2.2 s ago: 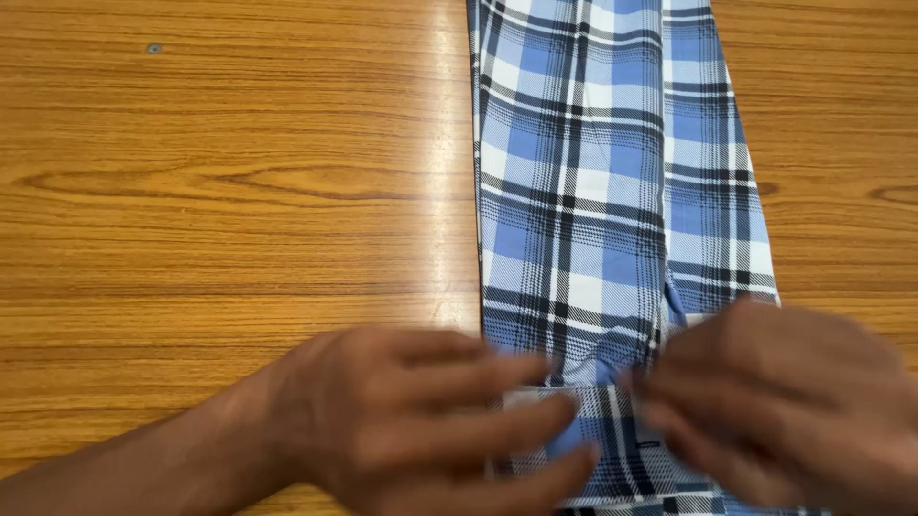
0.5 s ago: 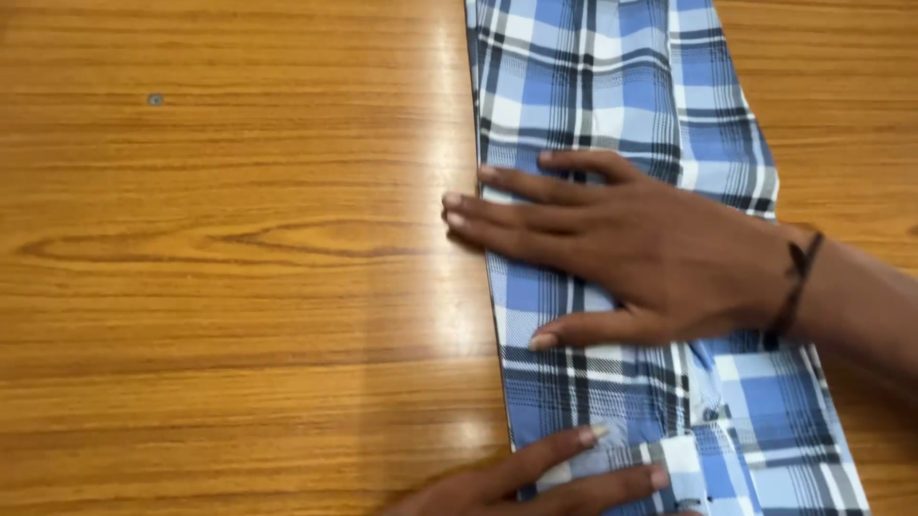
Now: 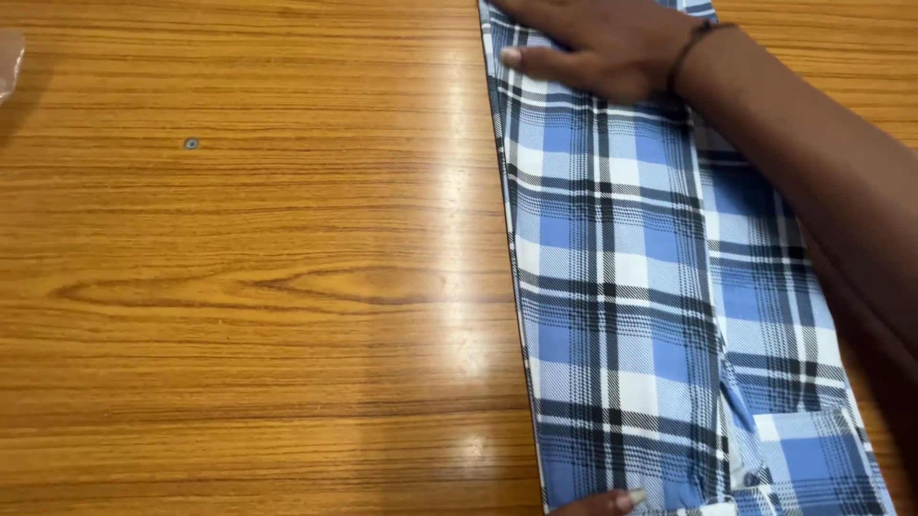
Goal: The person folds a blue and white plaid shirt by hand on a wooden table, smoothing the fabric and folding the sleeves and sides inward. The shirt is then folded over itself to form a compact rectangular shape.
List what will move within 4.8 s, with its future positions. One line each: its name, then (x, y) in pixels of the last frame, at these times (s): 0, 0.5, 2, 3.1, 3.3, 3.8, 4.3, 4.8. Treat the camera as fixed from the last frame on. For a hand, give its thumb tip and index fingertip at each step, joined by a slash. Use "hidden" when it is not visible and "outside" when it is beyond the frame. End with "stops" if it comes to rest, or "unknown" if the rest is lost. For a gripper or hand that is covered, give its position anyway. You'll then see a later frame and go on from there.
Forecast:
blue and white plaid shirt: (645, 244) (649, 227) (546, 333) (559, 267) (564, 285) (550, 288) stops

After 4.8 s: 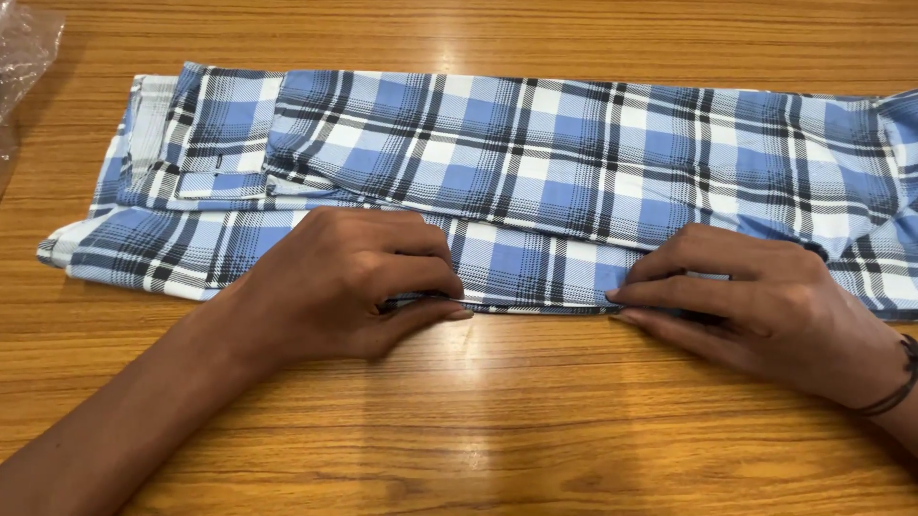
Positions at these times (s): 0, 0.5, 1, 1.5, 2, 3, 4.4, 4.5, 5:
blue and white plaid shirt: (516, 195) (521, 197) (523, 198) (518, 197) (517, 201) (505, 201) (487, 195) (486, 198) (494, 194)
left hand: (462, 312)/(441, 302) (472, 296)/(472, 289) (454, 304)/(448, 310) (415, 287)/(414, 294) (311, 300)/(284, 312) (397, 221)/(395, 135) (368, 227)/(379, 144) stops
right hand: (639, 328)/(625, 301) (637, 339)/(625, 305) (601, 332)/(578, 302) (611, 325)/(591, 295) (616, 329)/(598, 298) (732, 188)/(739, 101) (906, 115)/outside (901, 103)/outside (915, 88)/outside

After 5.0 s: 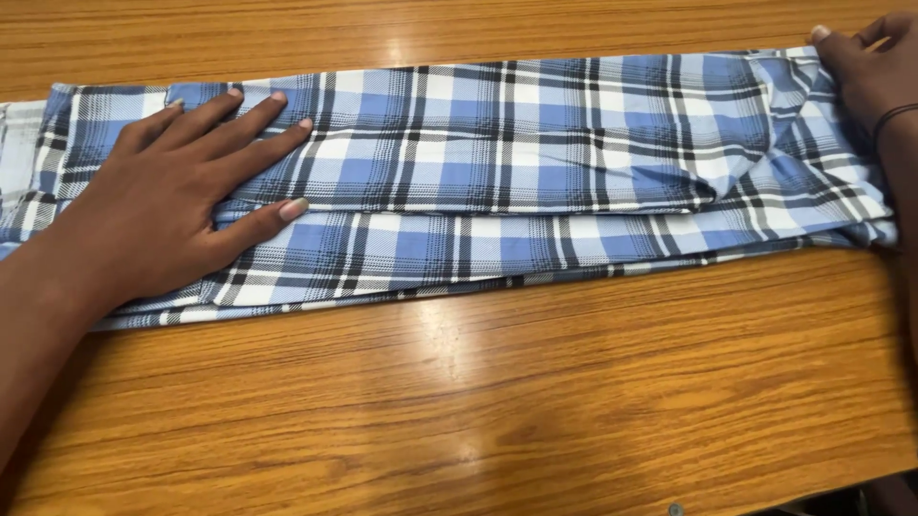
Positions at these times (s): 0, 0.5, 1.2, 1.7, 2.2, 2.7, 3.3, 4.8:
blue and white plaid shirt: (430, 181) (430, 181) (530, 145) (528, 161) (468, 174) (460, 163) (453, 166) (453, 168)
left hand: (289, 218)/(297, 133) (289, 217)/(294, 131) (326, 241)/(329, 196) (426, 499)/(495, 395) (424, 504)/(494, 397) (437, 465)/(489, 371) (446, 451)/(491, 375) (456, 501)/(526, 407)
right hand: (824, 50)/(855, 62) (697, 84)/(698, 63) (645, 112)/(683, 74) (616, 65)/(642, 20) (536, 146)/(519, 71) (557, 189)/(533, 111) (528, 270)/(490, 178) (553, 339)/(496, 234)

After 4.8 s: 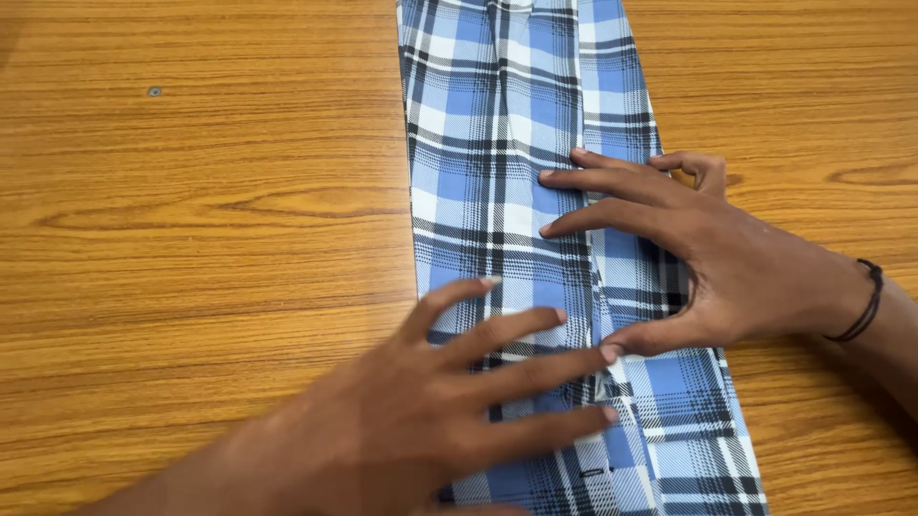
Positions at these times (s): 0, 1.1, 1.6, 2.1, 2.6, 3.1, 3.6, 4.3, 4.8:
left hand: outside/(600, 425) (561, 505)/(610, 447) (557, 502)/(608, 448) (552, 511)/(608, 446) outside/(608, 449) outside/(615, 453) (567, 515)/(614, 461) (548, 505)/(605, 481) (555, 509)/(608, 464)
right hand: (616, 353)/(561, 241) (598, 311)/(563, 243) (605, 275)/(564, 246) (598, 308)/(567, 247) (600, 310)/(570, 248) (601, 310)/(568, 249) (605, 305)/(565, 236) (585, 293)/(548, 224) (582, 349)/(527, 260)

